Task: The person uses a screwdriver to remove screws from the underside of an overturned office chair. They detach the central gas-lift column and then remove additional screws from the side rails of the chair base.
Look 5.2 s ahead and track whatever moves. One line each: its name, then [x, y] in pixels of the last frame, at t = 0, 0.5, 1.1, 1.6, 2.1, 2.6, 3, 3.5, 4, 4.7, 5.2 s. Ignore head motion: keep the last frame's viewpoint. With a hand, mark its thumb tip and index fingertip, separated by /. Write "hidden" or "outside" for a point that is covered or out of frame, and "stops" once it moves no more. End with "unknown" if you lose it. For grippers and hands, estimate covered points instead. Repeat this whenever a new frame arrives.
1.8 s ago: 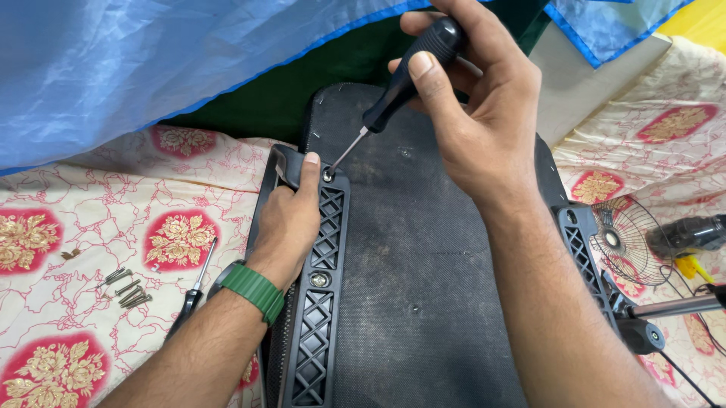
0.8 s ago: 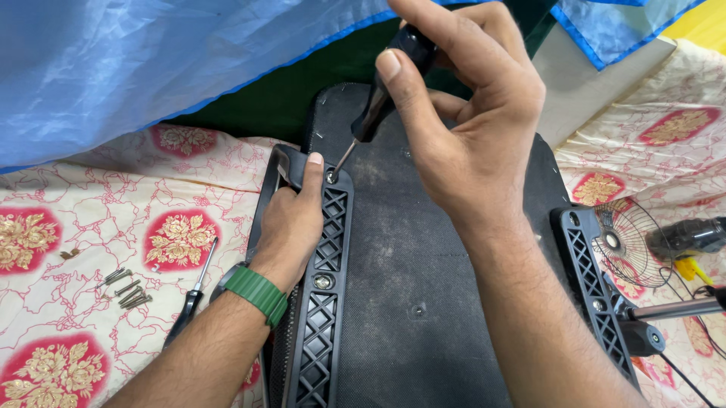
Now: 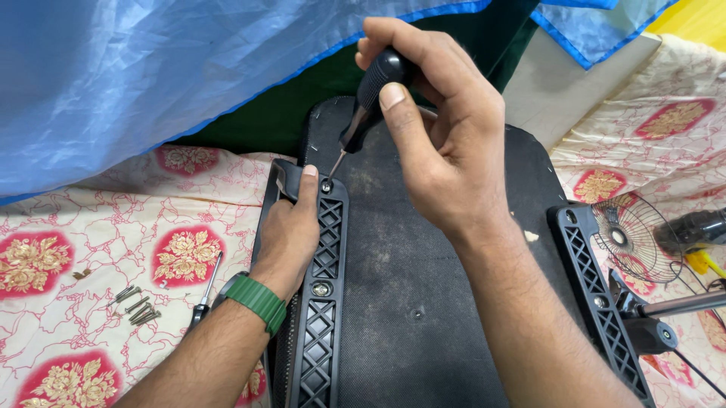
black-handled flathead screwdriver: [365, 113] [384, 113] [341, 154] [165, 230] [167, 286] [179, 277] [164, 296] stops
black-handled screwdriver: [201, 309] [201, 309] [201, 309] [201, 309] [201, 309] [201, 309] [203, 308] [200, 261] [339, 279] [402, 128] [373, 99]
left hand: [310, 170]/[308, 221] [310, 170]/[309, 221] [299, 177]/[294, 185] [170, 218]/[173, 221] [183, 292]/[162, 281] [216, 305]/[194, 301] [210, 312]/[199, 298] [203, 224]/[208, 210] [352, 227]/[328, 226] [311, 165]/[313, 210] [313, 167]/[309, 218]
right hand: [375, 83]/[371, 27] [412, 88]/[411, 10] [396, 162]/[414, 146] [305, 226]/[302, 206] [334, 217]/[334, 199] [336, 214]/[332, 201] [339, 213]/[336, 200] [343, 213]/[342, 195] [342, 225]/[335, 193] [349, 157]/[355, 163] [332, 140]/[339, 157]

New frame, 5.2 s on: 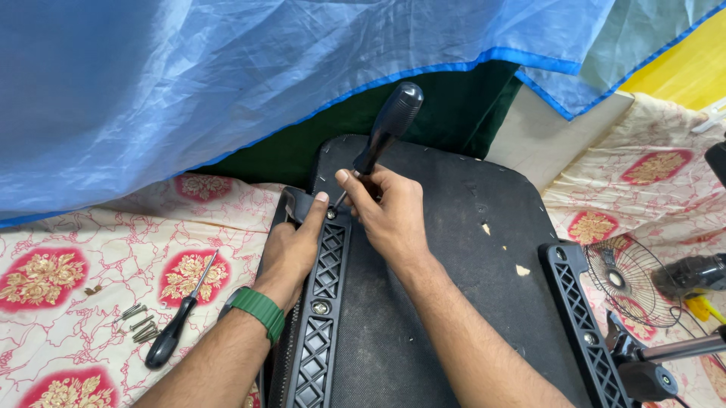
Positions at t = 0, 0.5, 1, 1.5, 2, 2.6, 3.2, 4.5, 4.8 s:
black-handled screwdriver: [377, 147] [363, 145] [357, 141] [359, 144] [360, 141] [343, 142] [368, 138] [342, 143] [342, 138]
left hand: [322, 197]/[316, 243] [323, 197]/[316, 245] [321, 197]/[311, 239] [322, 197]/[315, 243] [322, 197]/[315, 242] [321, 196]/[311, 238] [323, 198]/[311, 241] [334, 206]/[329, 201] [336, 207]/[328, 200]
right hand: [341, 174]/[346, 189] [333, 179]/[342, 189] [331, 184]/[343, 178] [336, 184]/[339, 177] [335, 185]/[341, 178] [327, 189]/[334, 185] [340, 186]/[341, 184] [324, 178]/[343, 146] [326, 166]/[344, 146]

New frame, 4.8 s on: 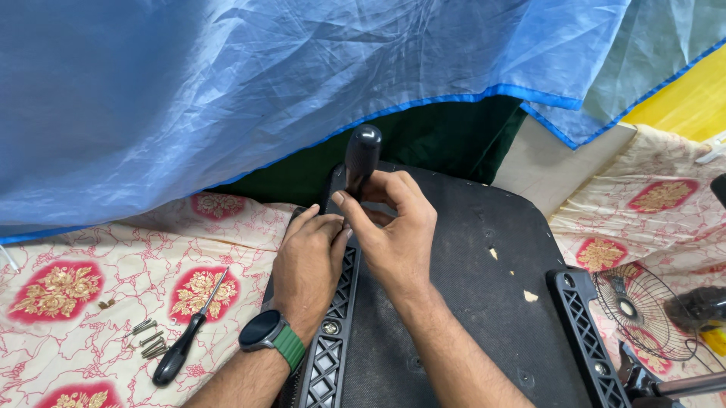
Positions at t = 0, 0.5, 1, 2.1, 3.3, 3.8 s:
black-handled screwdriver: [358, 176] [366, 172] [366, 169] [362, 169] [366, 167] [370, 165]
right hand: [339, 195]/[357, 176] [335, 191]/[353, 169] [352, 186]/[358, 152] [349, 186]/[367, 151] [352, 186]/[366, 150] [360, 185]/[375, 150]

